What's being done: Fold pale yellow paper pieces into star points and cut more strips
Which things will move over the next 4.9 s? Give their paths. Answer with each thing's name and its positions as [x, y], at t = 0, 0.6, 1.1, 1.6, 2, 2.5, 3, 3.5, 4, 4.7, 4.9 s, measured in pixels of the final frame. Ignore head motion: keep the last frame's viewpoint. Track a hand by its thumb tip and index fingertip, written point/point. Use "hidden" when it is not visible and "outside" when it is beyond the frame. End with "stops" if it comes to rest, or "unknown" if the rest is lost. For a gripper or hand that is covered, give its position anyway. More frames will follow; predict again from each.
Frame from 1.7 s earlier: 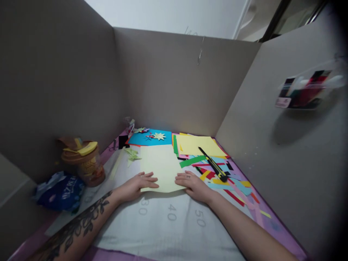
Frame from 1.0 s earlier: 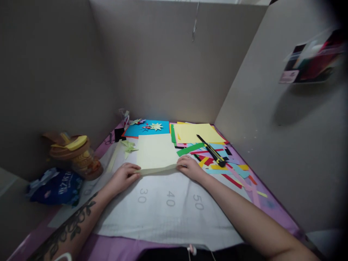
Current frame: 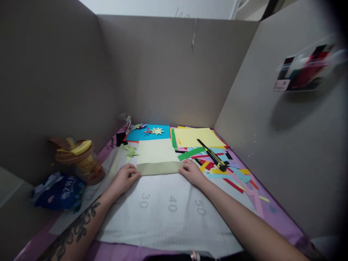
left hand: [141, 173]/[138, 179] [138, 173]/[136, 177] [137, 173]/[135, 176] [137, 173]/[135, 176] [137, 173]/[135, 176] [137, 173]/[135, 176] [137, 173]/[135, 176] [137, 174]/[146, 169] [137, 175]/[144, 167] [137, 175]/[143, 166] [148, 176]/[157, 169]
right hand: [180, 168]/[182, 173] [179, 163]/[181, 170] [180, 164]/[182, 170] [181, 164]/[182, 170] [181, 164]/[181, 169] [181, 164]/[181, 168] [181, 165]/[181, 167] [181, 165]/[182, 164] [171, 165]/[167, 157] [169, 186]/[173, 166] [173, 185]/[179, 167]

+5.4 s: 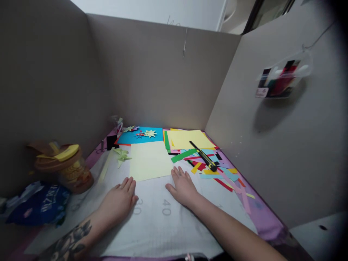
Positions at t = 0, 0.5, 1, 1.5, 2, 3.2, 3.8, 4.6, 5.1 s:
pale yellow paper sheet: [150, 159] [151, 158] [151, 160] [151, 161] [150, 158] [132, 136] [146, 165] [150, 167] [150, 165]
left hand: [135, 196]/[137, 184] [132, 194]/[136, 182] [132, 192]/[131, 188] [134, 189]/[135, 180] [142, 181]/[142, 169] [129, 160]/[129, 147] [152, 187]/[161, 178] [132, 185]/[135, 186] [133, 176]/[127, 183]
right hand: [167, 185]/[171, 170] [136, 199]/[139, 179] [163, 188]/[165, 174] [174, 182]/[174, 176] [168, 182]/[164, 176] [163, 196]/[158, 187] [170, 182]/[161, 175] [172, 179]/[167, 179] [172, 169]/[176, 175]

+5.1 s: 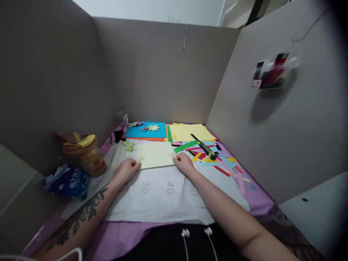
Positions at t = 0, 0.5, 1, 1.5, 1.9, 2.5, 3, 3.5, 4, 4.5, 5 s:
left hand: [140, 163]/[135, 170] [140, 163]/[136, 168] [138, 164]/[137, 168] [137, 166]/[136, 168] [137, 166]/[136, 168] [138, 165]/[146, 158] [143, 168]/[157, 168] [143, 168]/[156, 168] [144, 170]/[153, 169] unknown
right hand: [175, 158]/[178, 163] [175, 158]/[176, 162] [175, 159]/[176, 161] [176, 158]/[176, 161] [176, 158]/[175, 160] [175, 160]/[170, 151] [167, 167]/[159, 167] [167, 166]/[159, 167] [169, 167]/[161, 167] [177, 165]/[173, 166] [180, 165]/[176, 166]

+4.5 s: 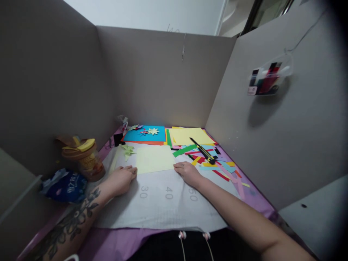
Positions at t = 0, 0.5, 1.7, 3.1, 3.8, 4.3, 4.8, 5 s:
right hand: [177, 170]/[172, 170] [179, 169]/[175, 170] [165, 168]/[170, 158] [154, 159]/[155, 160] [145, 174]/[150, 161] [164, 174]/[169, 159] [158, 173]/[161, 159] [144, 176]/[146, 162]

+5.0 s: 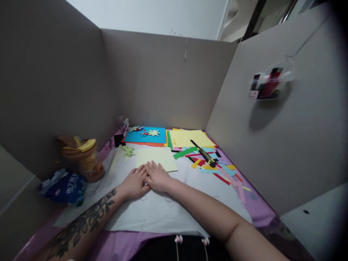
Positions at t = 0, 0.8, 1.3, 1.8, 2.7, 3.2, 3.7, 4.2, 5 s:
left hand: [151, 186]/[153, 168] [150, 184]/[145, 166] [150, 186]/[151, 169] [152, 188]/[155, 174] [142, 177]/[133, 180] [153, 179]/[154, 163] [155, 180]/[151, 164] [149, 179]/[143, 164] [146, 179]/[141, 164]
right hand: [144, 177]/[147, 164] [168, 170]/[173, 159] [162, 182]/[157, 171] [160, 184]/[155, 173] [177, 168]/[176, 168] [155, 170]/[151, 163] [159, 170]/[156, 163] [170, 167]/[170, 161] [163, 178]/[160, 172]

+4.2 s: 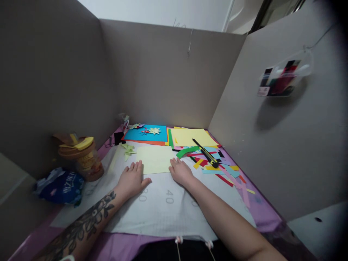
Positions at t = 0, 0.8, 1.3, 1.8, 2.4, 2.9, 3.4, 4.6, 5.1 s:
pale yellow paper sheet: [155, 159] [154, 157] [153, 148] [149, 152] [153, 164] [153, 164] [153, 160] [155, 164] [155, 163]
left hand: [148, 179]/[142, 163] [146, 179]/[141, 164] [144, 171]/[133, 152] [148, 176]/[149, 159] [144, 179]/[149, 178] [138, 179]/[147, 172] [135, 167]/[130, 171] [139, 180]/[149, 174] [138, 177]/[145, 173]
right hand: [171, 167]/[170, 161] [163, 178]/[160, 172] [175, 162]/[170, 156] unknown

